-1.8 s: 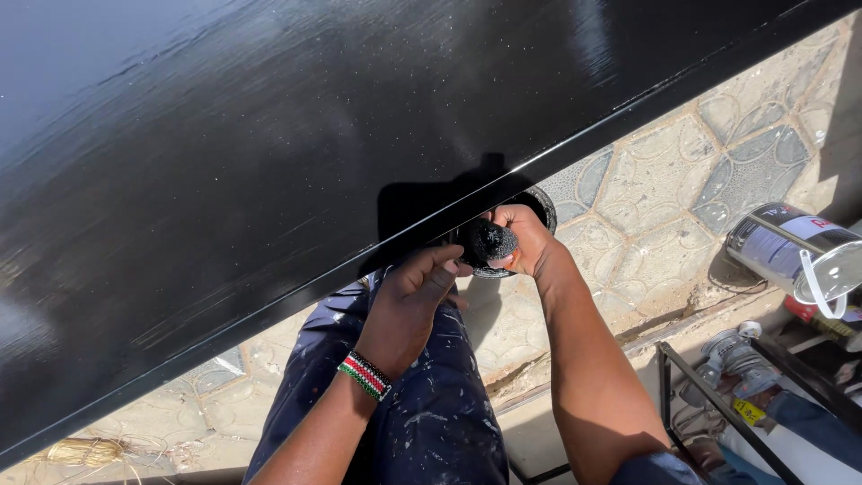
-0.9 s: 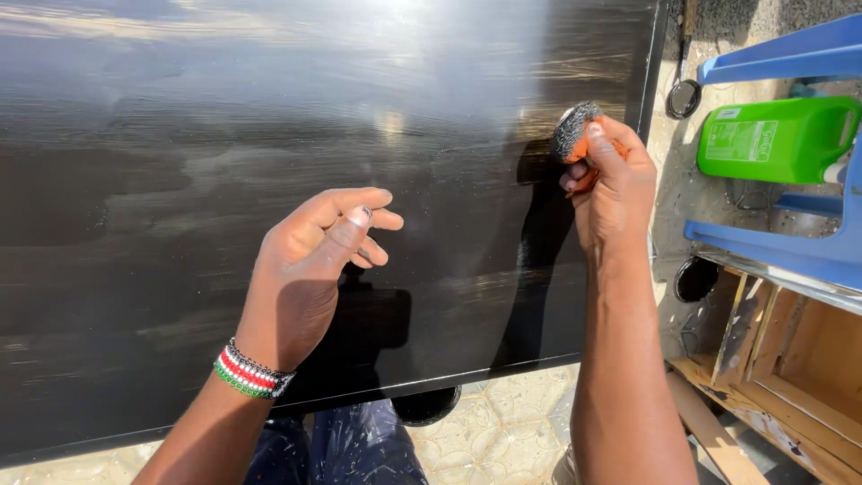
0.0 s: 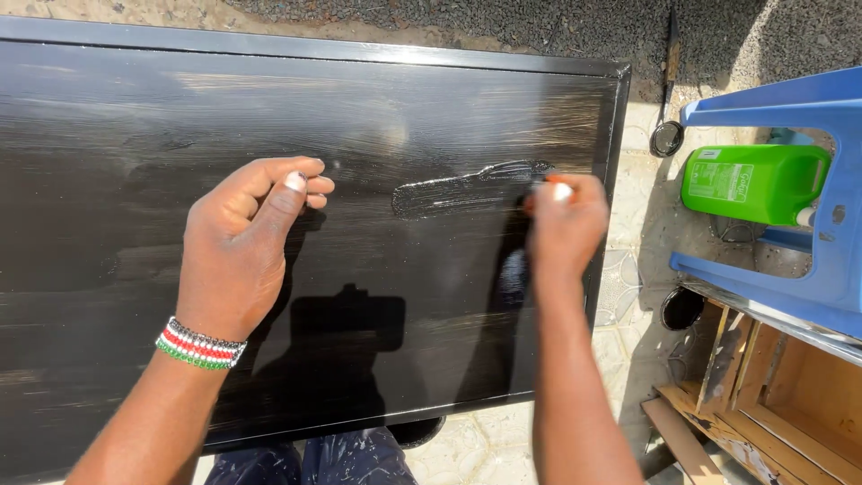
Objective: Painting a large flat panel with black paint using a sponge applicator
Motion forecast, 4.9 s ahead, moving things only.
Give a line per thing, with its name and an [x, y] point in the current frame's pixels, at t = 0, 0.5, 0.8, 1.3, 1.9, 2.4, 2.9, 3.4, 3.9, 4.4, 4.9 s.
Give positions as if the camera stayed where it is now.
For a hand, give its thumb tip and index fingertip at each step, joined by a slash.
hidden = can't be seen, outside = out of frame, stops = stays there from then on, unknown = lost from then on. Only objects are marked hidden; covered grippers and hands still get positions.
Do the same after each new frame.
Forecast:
orange sponge applicator with black paint: [544, 194] [623, 195] [442, 169] [394, 163] [430, 145] [417, 127] [412, 119] [446, 95] [476, 94] [287, 350] [406, 482]
left hand: [299, 183]/[320, 168] [439, 76]/[409, 64] [468, 47]/[392, 101] [468, 70]/[413, 75] [476, 60]/[424, 70] [470, 48]/[416, 66] [460, 40]/[418, 95] outside/[401, 62] [140, 131]/[199, 110] [30, 475]/[178, 421] outside
right hand: [544, 192]/[551, 181] [627, 195]/[635, 183] [448, 179]/[448, 163] [399, 174]/[404, 162] [433, 152]/[433, 140] [420, 139]/[427, 136] [410, 125]/[418, 121] [443, 107]/[446, 97] [481, 87]/[481, 82] [294, 352]/[299, 342] [406, 481]/[406, 474]

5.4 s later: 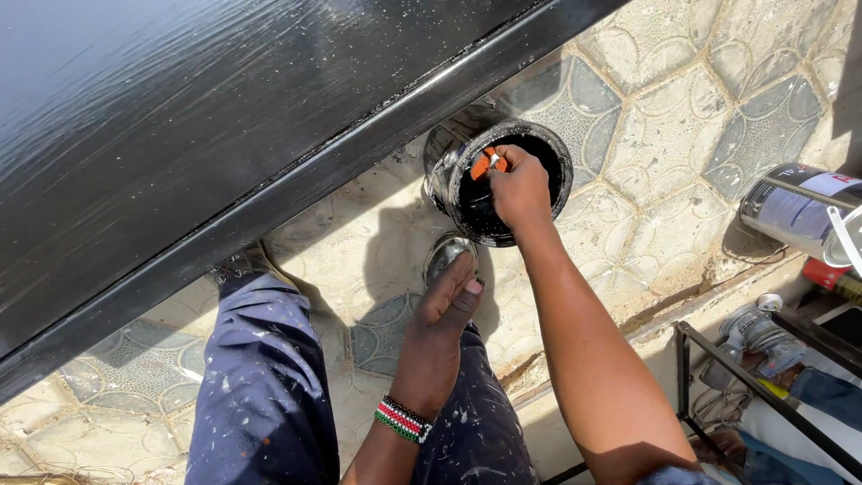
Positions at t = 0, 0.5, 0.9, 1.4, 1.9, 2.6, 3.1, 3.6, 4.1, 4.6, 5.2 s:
orange sponge applicator with black paint: [485, 164] [480, 171] [484, 200] [478, 222] [464, 262] [234, 181] outside [243, 226] outside outside outside
left hand: [476, 287]/[468, 257] [464, 285]/[463, 261] [428, 284]/[434, 257] [384, 294]/[403, 267] [333, 300]/[365, 272] outside unknown
right hand: [498, 176]/[496, 154] [498, 174]/[485, 167] [494, 198]/[490, 188] [484, 211]/[485, 208] [476, 257]/[453, 244] [239, 196]/[240, 184] outside [260, 243]/[277, 247] outside outside outside

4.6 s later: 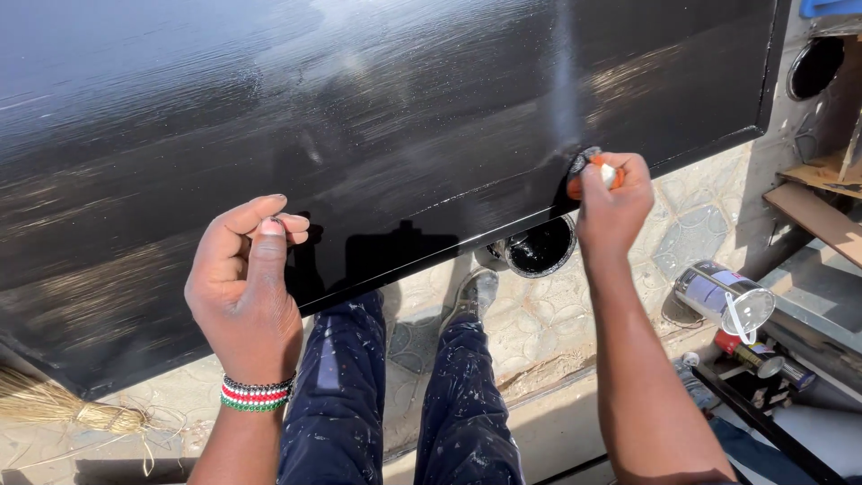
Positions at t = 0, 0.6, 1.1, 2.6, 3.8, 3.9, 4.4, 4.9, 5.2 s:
orange sponge applicator with black paint: [589, 171] [634, 148] [590, 140] [505, 308] [493, 252] [494, 255] [490, 258] [620, 245] [671, 149]
left hand: [275, 225]/[280, 203] [306, 206]/[320, 191] [310, 191]/[327, 178] [489, 331]/[490, 321] [477, 267]/[476, 260] [473, 261]/[473, 255] [468, 258]/[476, 257] [589, 209]/[588, 233] [592, 190]/[604, 163]
right hand: [587, 169]/[596, 164] [641, 146]/[641, 142] [597, 144]/[591, 145] [506, 306]/[501, 300] [502, 244]/[498, 240] [500, 250]/[494, 243] [497, 256]/[497, 256] [634, 240]/[628, 233] [687, 150]/[688, 143]

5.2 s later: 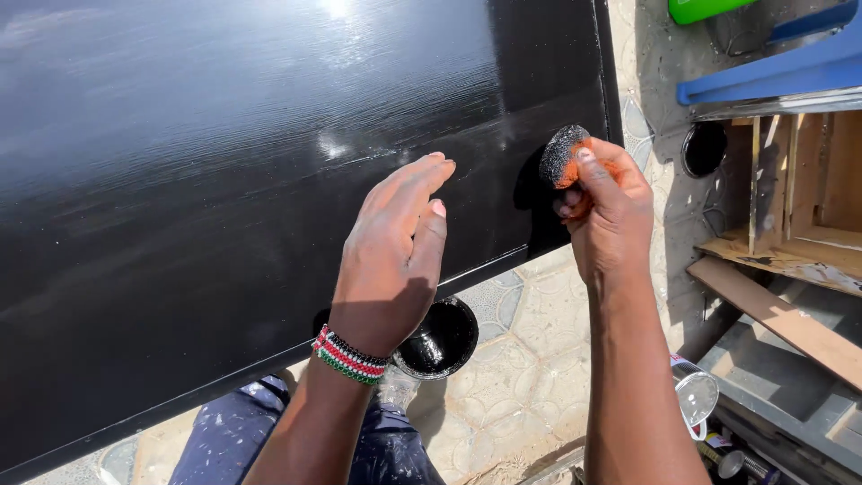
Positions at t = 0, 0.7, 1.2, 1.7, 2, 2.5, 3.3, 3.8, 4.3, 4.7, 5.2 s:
orange sponge applicator with black paint: [566, 156] [621, 121] [598, 101] [402, 261] [476, 343] [449, 319] [368, 382] [319, 357] [325, 354] [314, 390] [310, 398]
open black paint bucket: [434, 337] [434, 337] [434, 337] [434, 337] [434, 337] [412, 324] [319, 378] [319, 369] stops
left hand: [430, 209]/[449, 169] [369, 169]/[374, 118] [356, 142]/[358, 103] [335, 148]/[384, 157] [457, 395]/[439, 440] [390, 337]/[372, 334] [286, 439]/[287, 416] [268, 438]/[276, 419] [262, 438]/[269, 421] [257, 439]/[263, 425] [248, 441]/[255, 425]
right hand: [585, 154]/[586, 147] [628, 115]/[633, 105] [608, 98]/[608, 88] [365, 256]/[369, 255] [492, 336]/[487, 341] [454, 313]/[458, 317] [370, 372]/[372, 374] [321, 363]/[324, 356] [334, 355]/[330, 354] [318, 387]/[314, 375] [311, 387]/[314, 385]

